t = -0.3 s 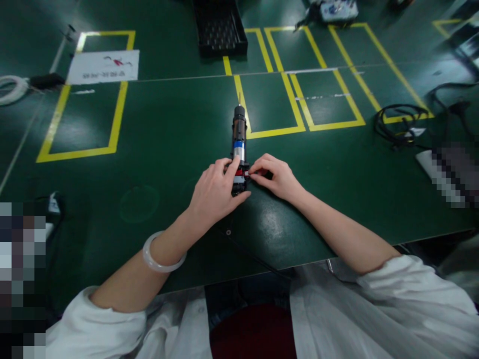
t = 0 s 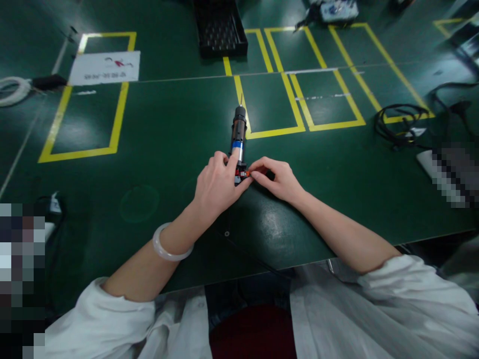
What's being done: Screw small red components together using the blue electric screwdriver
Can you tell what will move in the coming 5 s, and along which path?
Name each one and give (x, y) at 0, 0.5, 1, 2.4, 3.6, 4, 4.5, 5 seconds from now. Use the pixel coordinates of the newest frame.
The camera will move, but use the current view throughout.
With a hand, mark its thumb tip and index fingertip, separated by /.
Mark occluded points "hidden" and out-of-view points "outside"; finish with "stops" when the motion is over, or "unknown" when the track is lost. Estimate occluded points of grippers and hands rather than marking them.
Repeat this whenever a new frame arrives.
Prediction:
black and blue electric screwdriver: (237, 145) (219, 147) (122, 146) (96, 148) stops
small red component: (244, 174) (219, 178) (132, 172) hidden (251, 174) stops
left hand: (248, 178)/(238, 150) (224, 179)/(215, 151) (148, 168)/(118, 152) (110, 165)/(89, 172) (247, 171)/(249, 177) (251, 179)/(245, 174) (247, 177)/(246, 171) (209, 169)/(210, 162)

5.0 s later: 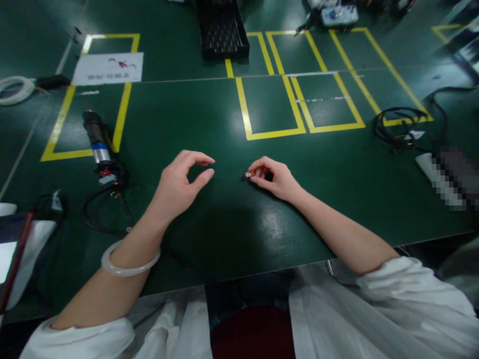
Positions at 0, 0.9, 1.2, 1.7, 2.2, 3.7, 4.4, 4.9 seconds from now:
black and blue electric screwdriver: (100, 147) (136, 144) (144, 144) (225, 142) (233, 143) (235, 145) (138, 145) (74, 148)
small red component: (249, 175) (248, 176) (248, 176) (248, 175) (250, 170) (241, 176) (151, 172) (96, 169)

